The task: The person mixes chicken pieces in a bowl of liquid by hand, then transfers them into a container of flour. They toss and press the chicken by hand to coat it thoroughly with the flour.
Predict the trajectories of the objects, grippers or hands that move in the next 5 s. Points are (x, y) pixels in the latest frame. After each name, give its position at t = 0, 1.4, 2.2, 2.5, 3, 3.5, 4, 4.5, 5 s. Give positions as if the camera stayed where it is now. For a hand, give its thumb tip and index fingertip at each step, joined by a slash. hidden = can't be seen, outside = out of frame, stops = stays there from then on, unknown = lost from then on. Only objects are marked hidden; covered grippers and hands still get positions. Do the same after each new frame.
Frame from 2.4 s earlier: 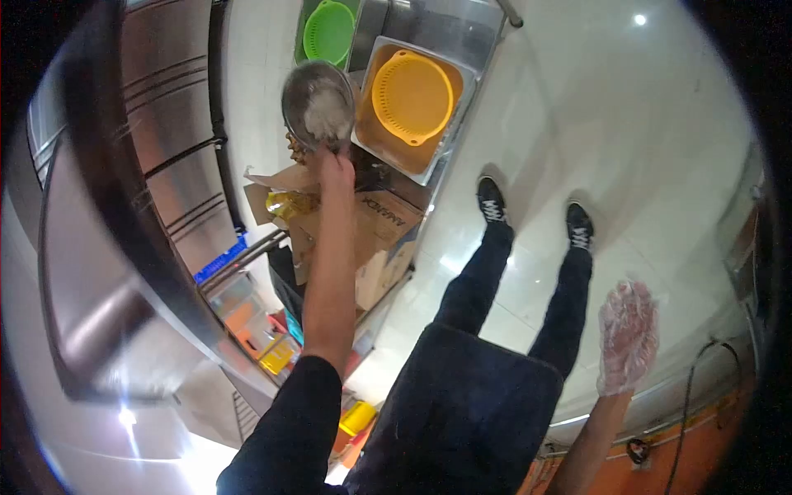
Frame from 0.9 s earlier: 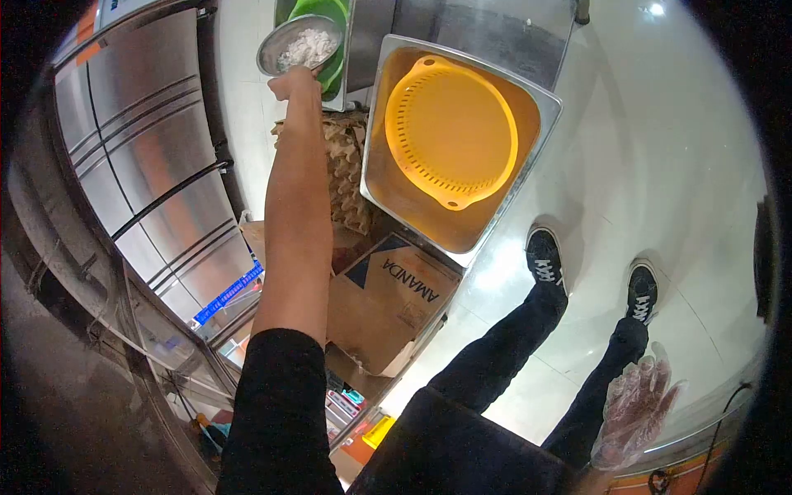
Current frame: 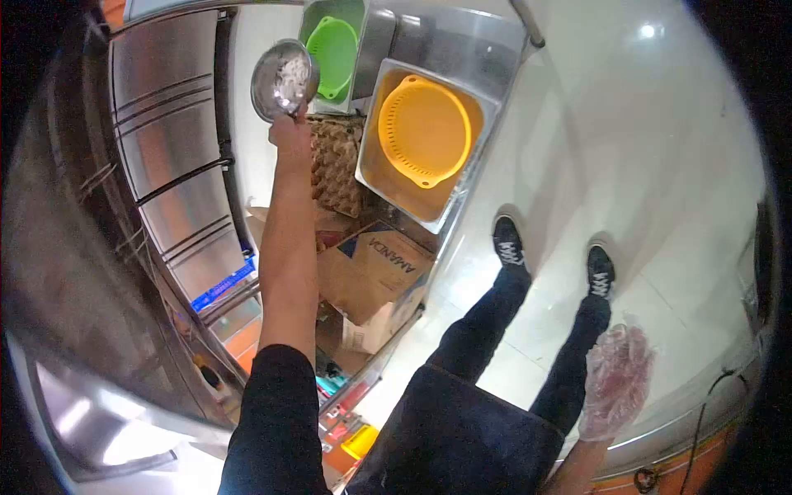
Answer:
round steel mixing bowl: (285, 82) outside (133, 475) (142, 468) (144, 475) (149, 469) stops
bunch of pale chicken pieces: (292, 80) (196, 493) (148, 475) (157, 459) (165, 463) (144, 476) (162, 464) outside (152, 475)
left hand: (291, 108)/(286, 104) outside (164, 488)/(170, 489) (173, 480)/(179, 478) (170, 481)/(177, 482) (175, 475)/(180, 473) (175, 475)/(180, 474) (179, 472)/(184, 471) (180, 473)/(185, 470)
right hand: (653, 350)/(635, 318) outside/(197, 480) (144, 469)/(138, 449) (140, 440)/(142, 428) (163, 456)/(156, 437) (148, 478)/(134, 449) (160, 458)/(151, 438) (147, 494)/(130, 469) (144, 461)/(140, 448)

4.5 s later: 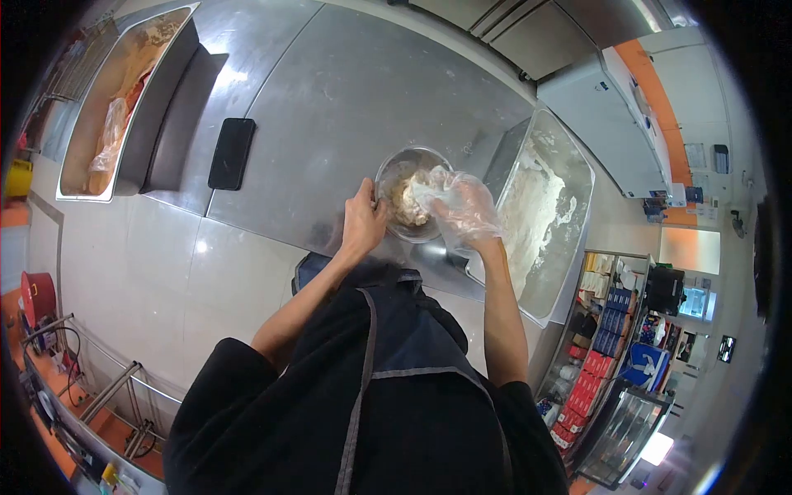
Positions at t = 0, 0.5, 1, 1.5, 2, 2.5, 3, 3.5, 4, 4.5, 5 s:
round steel mixing bowl: (417, 194) (425, 199) (429, 192) (434, 184) (442, 183) (470, 175) (491, 175) (509, 181) (498, 180) (405, 164) (397, 160)
bunch of pale chicken pieces: (412, 199) (423, 204) (418, 182) (432, 194) (403, 191) (495, 181) (497, 255) stops
left hand: (382, 195)/(373, 192) (384, 198)/(376, 195) (392, 195)/(383, 194) (397, 182)/(389, 181) (406, 186)/(398, 185) (440, 169)/(433, 166) (462, 168)/(457, 164) (483, 172)/(476, 172) (470, 174)/(466, 171) (379, 167)/(367, 159) (543, 293)/(562, 272)
right hand: (423, 199)/(438, 179) (430, 198)/(432, 191) (428, 198)/(438, 190) (455, 203)/(461, 185) (431, 185)/(434, 181) (520, 179)/(529, 164) (530, 248)/(535, 235) (488, 190)/(490, 183) (550, 226)/(558, 211) (561, 258)/(565, 250) (579, 269)/(576, 253)

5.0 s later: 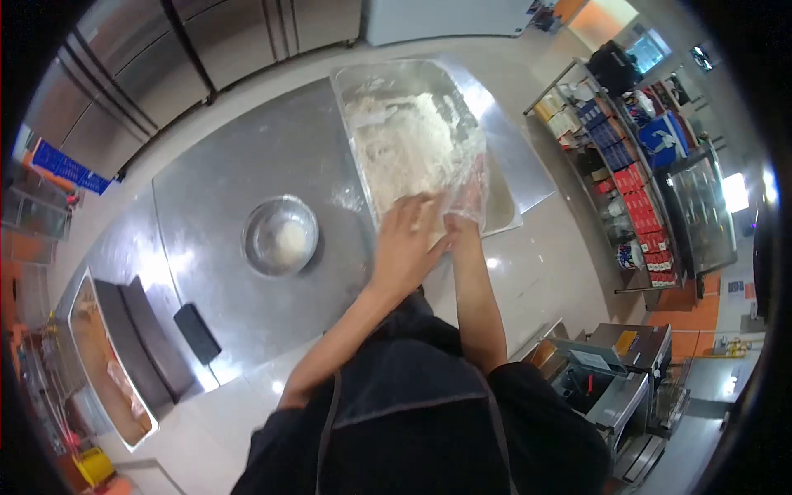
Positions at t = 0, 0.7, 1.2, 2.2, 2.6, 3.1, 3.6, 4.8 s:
left hand: (447, 228)/(439, 196) (485, 209)/(484, 191) (458, 196)/(448, 182) (374, 229)/(367, 222) stops
right hand: (481, 158)/(472, 145) (525, 146)/(501, 119) (423, 140)/(415, 135) (425, 180)/(423, 173) (425, 215)/(428, 192) (443, 172)/(440, 149) (456, 150)/(449, 128) (455, 161)/(444, 147)

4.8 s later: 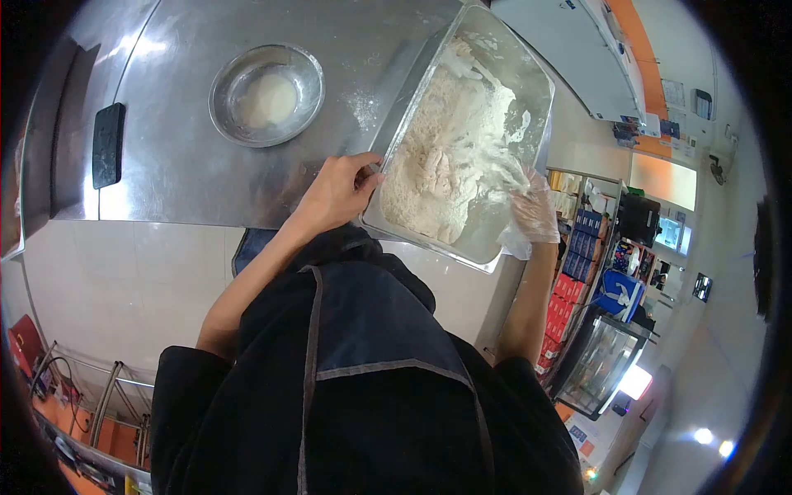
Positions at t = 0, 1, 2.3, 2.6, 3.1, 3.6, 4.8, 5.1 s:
left hand: (379, 174)/(379, 159) (381, 174)/(380, 161) (379, 172)/(378, 158) (377, 173)/(377, 160) (377, 172)/(378, 160) (379, 173)/(379, 156) (484, 240)/(493, 241) (501, 254)/(508, 236)
right hand: (503, 183)/(506, 161) (398, 185)/(389, 177) (464, 158)/(475, 127) (403, 152)/(406, 119) (470, 165)/(484, 145) (500, 176)/(507, 155) (465, 156)/(475, 153) (480, 167)/(496, 155)

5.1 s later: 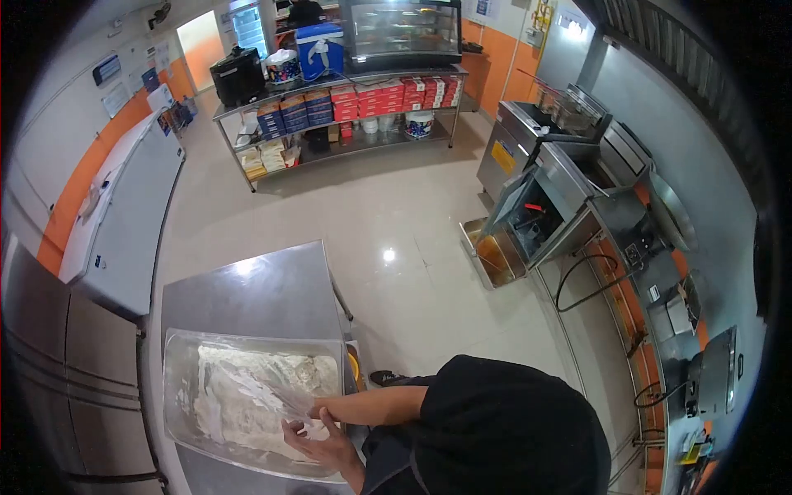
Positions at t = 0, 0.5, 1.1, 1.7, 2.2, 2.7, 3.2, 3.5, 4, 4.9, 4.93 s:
left hand: (308, 413)/(291, 418) (309, 416)/(307, 417) (295, 474)/(303, 478) (297, 481)/(298, 480) (290, 485)/(291, 482) (295, 475)/(300, 473) (295, 476)/(303, 475) (294, 474)/(310, 477) (294, 475)/(311, 476) (298, 474)/(298, 470) (300, 475)/(299, 471)
right hand: (267, 405)/(250, 386) (268, 395)/(255, 383) (316, 436)/(314, 432) (276, 435)/(272, 427) (278, 438)/(275, 433) (275, 425)/(270, 421) (290, 423)/(286, 419) (308, 430)/(304, 427) (277, 448)/(269, 443) (271, 426)/(263, 425) (273, 420)/(266, 418)

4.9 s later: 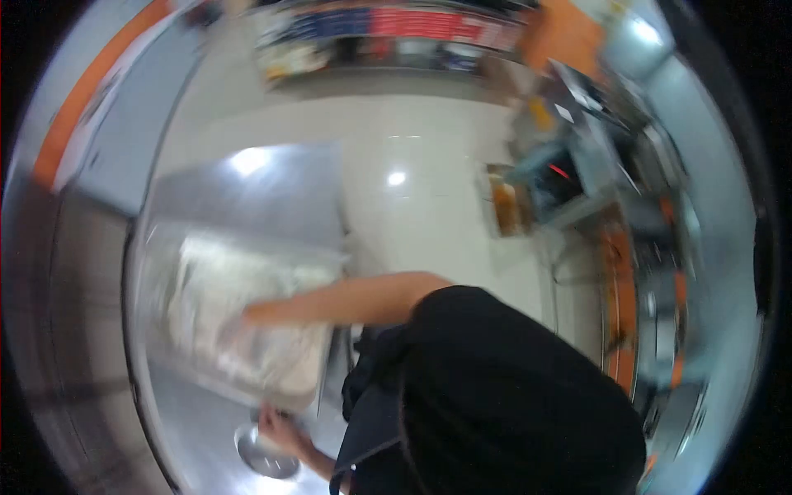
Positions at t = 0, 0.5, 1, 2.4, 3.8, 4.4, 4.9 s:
left hand: (266, 401)/(266, 394) (259, 405)/(271, 407) (258, 409)/(269, 410) (259, 413)/(270, 411) (259, 405)/(271, 407) stops
right hand: (247, 333)/(239, 330) (255, 334)/(254, 330) (287, 343)/(279, 338) (247, 307)/(238, 310) (222, 305)/(214, 296) (224, 365)/(219, 367) (277, 308)/(273, 309)

